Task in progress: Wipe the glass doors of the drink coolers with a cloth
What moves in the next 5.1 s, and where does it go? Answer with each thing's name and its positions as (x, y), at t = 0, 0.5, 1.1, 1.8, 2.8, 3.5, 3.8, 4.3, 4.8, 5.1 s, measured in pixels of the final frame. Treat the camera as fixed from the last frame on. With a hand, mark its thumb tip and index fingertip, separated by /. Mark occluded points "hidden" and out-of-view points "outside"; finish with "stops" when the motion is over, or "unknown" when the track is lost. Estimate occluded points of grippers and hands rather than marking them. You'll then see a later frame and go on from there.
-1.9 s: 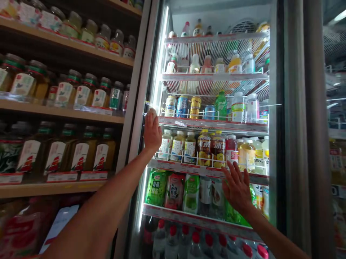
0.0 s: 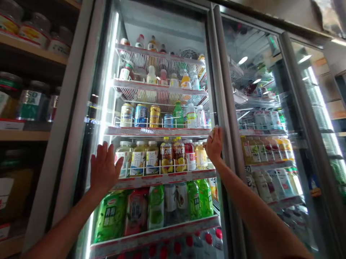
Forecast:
small white cloth: (213, 133) (195, 135) (197, 130) hidden (209, 161) (215, 171) (150, 190) (145, 198) (165, 185) (165, 183)
left hand: (123, 157)/(115, 141) (124, 160)/(114, 146) (124, 161)/(113, 146) (124, 160)/(113, 147) (134, 189)/(130, 173) (129, 213)/(126, 196) (125, 215)/(121, 197) (116, 220)/(111, 200) (114, 227)/(109, 207) (92, 241)/(88, 219)
right hand: (210, 136)/(217, 123) (194, 145)/(192, 131) (194, 142)/(193, 131) (203, 150)/(207, 140) (204, 175)/(206, 163) (206, 183)/(210, 171) (153, 210)/(146, 198) (150, 217)/(144, 203) (162, 207)/(160, 192) (165, 201)/(161, 188)

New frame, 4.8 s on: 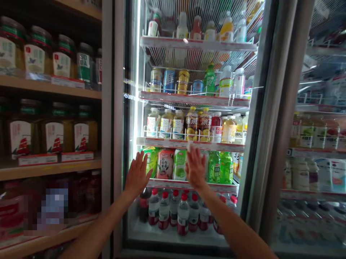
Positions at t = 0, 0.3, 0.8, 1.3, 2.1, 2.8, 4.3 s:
small white cloth: (190, 147) (191, 146) (132, 169) (128, 190) (200, 151) (248, 172) (209, 118)
left hand: (151, 168)/(147, 154) (138, 173)/(134, 158) (118, 178)/(114, 164) (113, 184)/(109, 168) (176, 180)/(177, 165) (185, 181)/(188, 167) (150, 138)/(146, 124)
right hand: (187, 164)/(186, 152) (190, 160)/(188, 149) (142, 177)/(130, 171) (141, 195)/(127, 191) (201, 169)/(197, 158) (242, 183)/(245, 172) (209, 136)/(205, 123)

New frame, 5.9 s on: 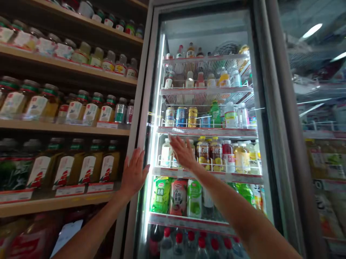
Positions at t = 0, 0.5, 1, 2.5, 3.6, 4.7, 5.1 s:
small white cloth: (171, 139) (273, 129) (229, 110) (241, 158) (174, 181) (196, 194) (233, 192)
left hand: (149, 165)/(145, 151) (180, 152)/(176, 141) (154, 153)/(151, 143) (205, 182)/(205, 168) (152, 211)/(152, 195) (170, 229)/(170, 209) (212, 239)/(211, 217)
right hand: (176, 154)/(170, 145) (255, 135)/(261, 126) (219, 122)/(223, 112) (242, 176)/(238, 163) (181, 198)/(172, 187) (202, 218)/(195, 203) (235, 215)/(230, 200)

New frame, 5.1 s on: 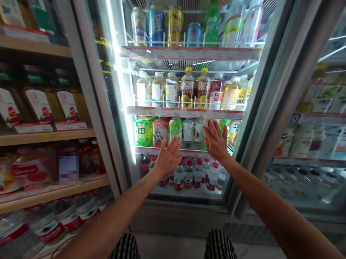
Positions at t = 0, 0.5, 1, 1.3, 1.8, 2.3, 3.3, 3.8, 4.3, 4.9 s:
small white cloth: (207, 124) (237, 140) (194, 140) (186, 121) (144, 140) (153, 121) (243, 78) (250, 64) (257, 52) hidden
left hand: (181, 157)/(182, 144) (199, 163)/(203, 150) (176, 148)/(176, 133) (152, 142)/(147, 129) (130, 145)/(125, 132) (130, 137)/(124, 124) (148, 118)/(144, 101) (147, 106)/(143, 89) (149, 99)/(147, 82) (144, 22)/(129, 2)
right hand: (205, 142)/(202, 130) (228, 153)/(233, 142) (201, 149)/(198, 138) (186, 137)/(184, 124) (154, 147)/(143, 139) (159, 136)/(150, 125) (223, 100)/(233, 82) (229, 87)/(239, 68) (235, 73)/(247, 51) (234, 3)/outside

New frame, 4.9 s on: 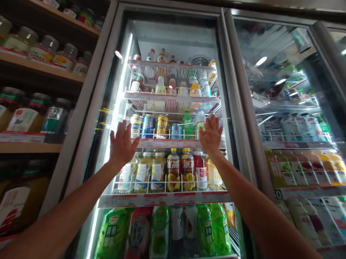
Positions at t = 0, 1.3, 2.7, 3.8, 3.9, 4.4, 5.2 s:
small white cloth: hidden (160, 67) (181, 64) (187, 71) (175, 71) (144, 58) (169, 85)
left hand: (139, 137)/(131, 125) (162, 74)/(161, 61) (183, 66)/(187, 61) (180, 73)/(183, 71) (171, 76)/(175, 74) (149, 66)/(152, 61) (164, 88)/(170, 85)
right hand: (200, 128)/(205, 117) (208, 88)/(211, 75) (214, 83)/(218, 70) (199, 74)/(201, 62) (200, 75)/(202, 64) (204, 80)/(205, 67) (207, 84)/(208, 73)

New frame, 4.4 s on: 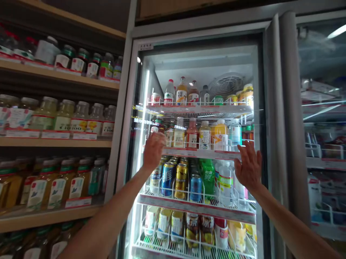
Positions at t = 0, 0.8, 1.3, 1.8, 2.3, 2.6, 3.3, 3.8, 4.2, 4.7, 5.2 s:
small white cloth: (162, 139) (190, 158) (169, 157) (189, 142) (247, 130) (236, 128) (212, 125) (182, 124) (159, 123) (182, 134) (191, 140)
left hand: (167, 147)/(170, 139) (184, 164)/(190, 158) (167, 164)/(173, 156) (194, 149)/(198, 139) (243, 140)/(251, 134) (255, 143)/(264, 141) (203, 124)/(205, 114) (183, 128)/(183, 119) (163, 128)/(159, 119) (181, 139)/(183, 129) (186, 145)/(189, 136)
right hand: (234, 158)/(238, 145) (239, 163)/(241, 150) (241, 164)/(245, 151) (259, 181)/(264, 165) (305, 201)/(310, 180) (313, 201)/(318, 179) (240, 140)/(244, 124) (234, 144)/(239, 130) (235, 145)/(239, 131) (236, 145)/(239, 132) (237, 146)/(238, 133)

